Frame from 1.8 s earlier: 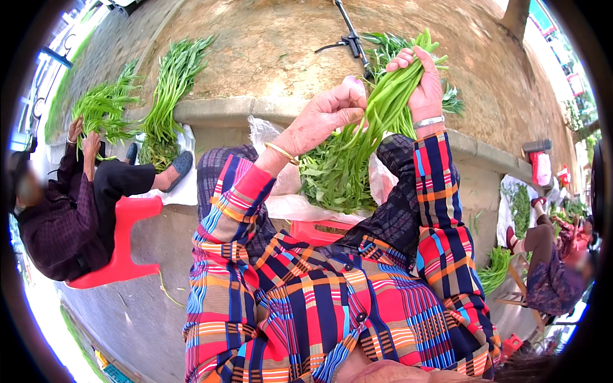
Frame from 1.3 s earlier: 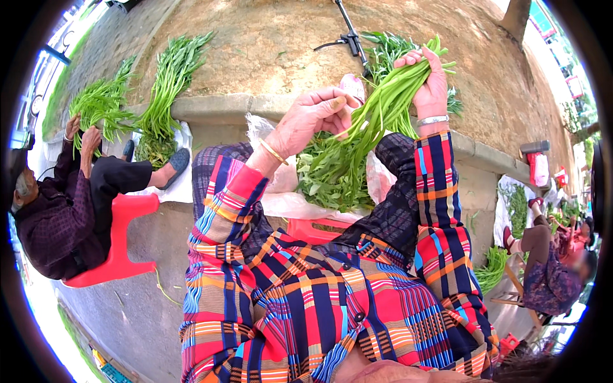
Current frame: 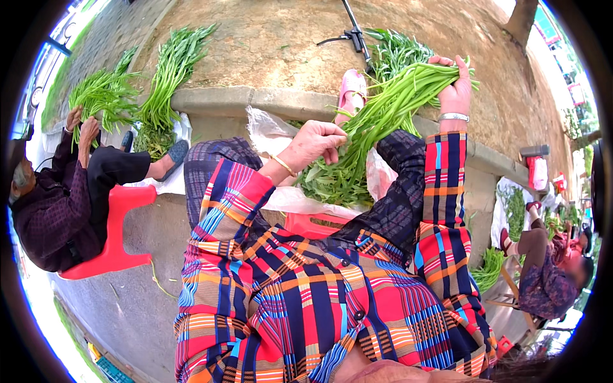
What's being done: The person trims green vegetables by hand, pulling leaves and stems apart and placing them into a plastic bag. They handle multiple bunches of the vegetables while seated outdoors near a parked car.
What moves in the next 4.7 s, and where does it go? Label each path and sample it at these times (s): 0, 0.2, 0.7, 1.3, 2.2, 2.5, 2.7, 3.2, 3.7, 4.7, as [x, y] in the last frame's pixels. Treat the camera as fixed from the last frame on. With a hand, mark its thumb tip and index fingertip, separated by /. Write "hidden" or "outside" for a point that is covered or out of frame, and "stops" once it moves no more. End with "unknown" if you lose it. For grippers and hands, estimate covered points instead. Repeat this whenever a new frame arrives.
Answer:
left hand: [344, 139]/[346, 142] [342, 142]/[347, 145] [341, 142]/[346, 143] [338, 136]/[341, 139] [324, 135]/[334, 139] [324, 143]/[323, 143] [343, 129]/[345, 120] [347, 129]/[348, 124] [348, 130]/[348, 125] [335, 120]/[332, 126]
right hand: [455, 55]/[455, 65] [456, 56]/[455, 66] [455, 56]/[453, 65] [451, 55]/[450, 65] [449, 54]/[447, 64] [449, 55]/[446, 63] [448, 54]/[446, 63] [446, 53]/[444, 62] [446, 53]/[445, 62] [437, 51]/[437, 63]

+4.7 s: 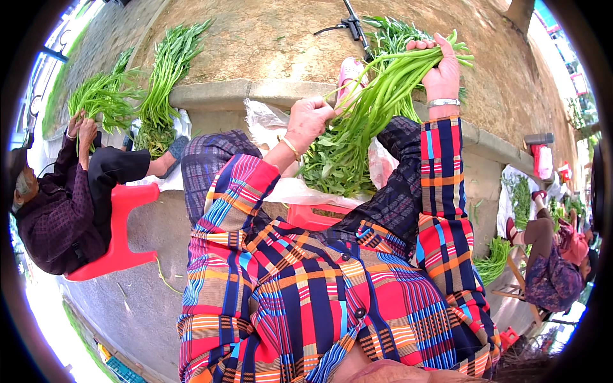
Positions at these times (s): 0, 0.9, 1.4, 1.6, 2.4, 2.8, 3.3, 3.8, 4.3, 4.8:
bunch of green water spinach stems: [388, 89] [384, 86] [380, 84] [377, 84] [380, 86] [385, 87] stops
left hand: [333, 108]/[331, 114] [320, 113]/[319, 117] [320, 120]/[318, 126] [325, 131]/[322, 132] [323, 137]/[325, 140] [331, 140]/[328, 123] [334, 133]/[334, 133] [333, 133]/[333, 131] [337, 138]/[337, 141] [330, 132]/[325, 134]
right hand: [436, 34]/[436, 46] [422, 30]/[423, 42] [417, 28]/[418, 38] [411, 28]/[412, 39] [421, 30]/[421, 40] [431, 33]/[430, 43] stops

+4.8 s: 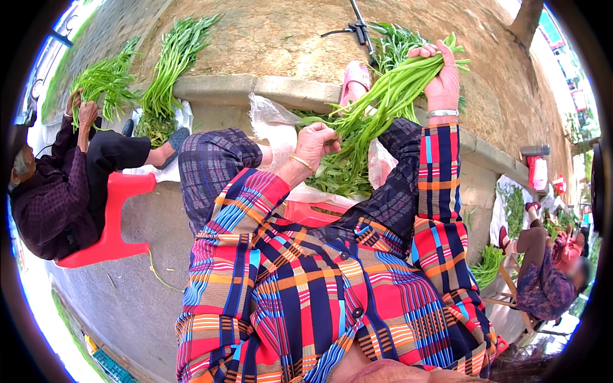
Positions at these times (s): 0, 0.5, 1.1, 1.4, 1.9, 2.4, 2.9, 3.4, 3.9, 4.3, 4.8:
left hand: [335, 132]/[330, 133] [342, 141]/[345, 135] [336, 133]/[336, 129] [332, 131]/[332, 127] [324, 141]/[330, 137] [351, 148]/[353, 144] [352, 129]/[356, 118] [340, 128]/[344, 130] [341, 135]/[347, 132] [334, 152]/[344, 145] [358, 141]/[359, 136]
right hand: [439, 42]/[439, 52] [438, 40]/[438, 51] [435, 41]/[434, 49] [431, 40]/[430, 48] [431, 39]/[432, 49] [435, 42]/[434, 51] [424, 40]/[424, 48] unknown

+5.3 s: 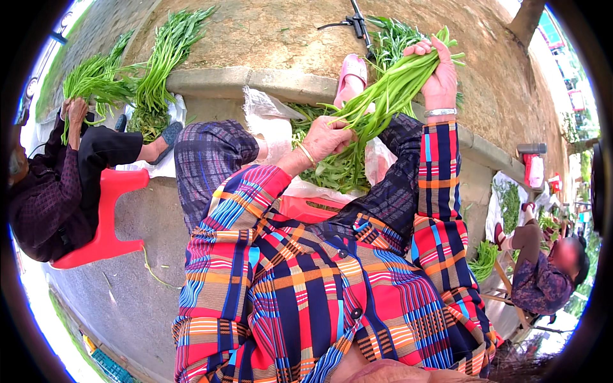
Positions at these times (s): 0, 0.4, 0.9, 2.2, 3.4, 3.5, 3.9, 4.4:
bunch of green water spinach stems: [394, 90] [399, 91] [405, 93] [409, 96] [393, 106] [392, 105] [389, 103] [399, 107]
left hand: [352, 130]/[353, 137] [326, 127]/[331, 130] [287, 98]/[292, 91] [321, 136]/[327, 133] [296, 72]/[313, 62] [294, 81]/[311, 74] [278, 91]/[280, 93] [273, 88]/[279, 87]
right hand: [434, 38]/[434, 47] [450, 41]/[449, 51] [459, 45]/[457, 56] [484, 66]/[476, 61] [478, 89]/[468, 76] [478, 86]/[466, 74] [474, 77]/[461, 64] [478, 74]/[466, 64]

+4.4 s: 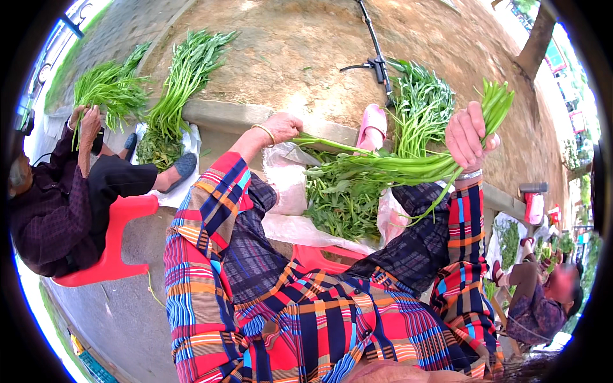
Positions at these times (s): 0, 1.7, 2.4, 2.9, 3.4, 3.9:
bunch of green water spinach stems: [419, 168] [421, 181] [420, 184] [423, 186] [419, 181] [411, 176]
left hand: [296, 135]/[301, 134] [311, 140]/[317, 142] [315, 150]/[323, 155] [328, 145]/[332, 148] [320, 149]/[326, 149] [318, 139]/[319, 139]
right hand: [494, 144]/[484, 133] [500, 164]/[487, 149] [499, 175]/[490, 160] [500, 178]/[489, 161] [498, 169]/[487, 153] [492, 151]/[482, 141]

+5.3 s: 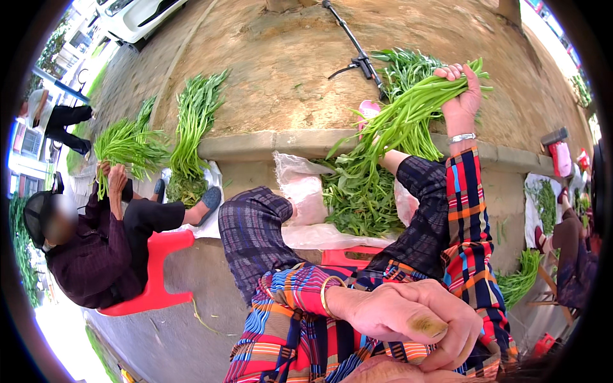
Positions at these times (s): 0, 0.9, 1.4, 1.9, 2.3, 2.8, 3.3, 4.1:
bunch of green water spinach stems: [410, 110] [418, 111] [419, 116] [419, 118] [419, 123] [424, 134] [413, 140] [408, 146]
left hand: [440, 333]/[416, 369] [367, 146]/[367, 146] [374, 141]/[375, 131] [345, 144]/[351, 145] [335, 165]/[344, 162] [325, 150]/[332, 146] [372, 148]/[375, 142] [358, 151]/[360, 153]
right hand: [467, 65]/[465, 72] [476, 73]/[473, 79] [466, 72]/[462, 78] [464, 71]/[460, 78] [464, 72]/[460, 79] [475, 82]/[466, 83] [458, 83]/[449, 86] [452, 87]/[443, 89]

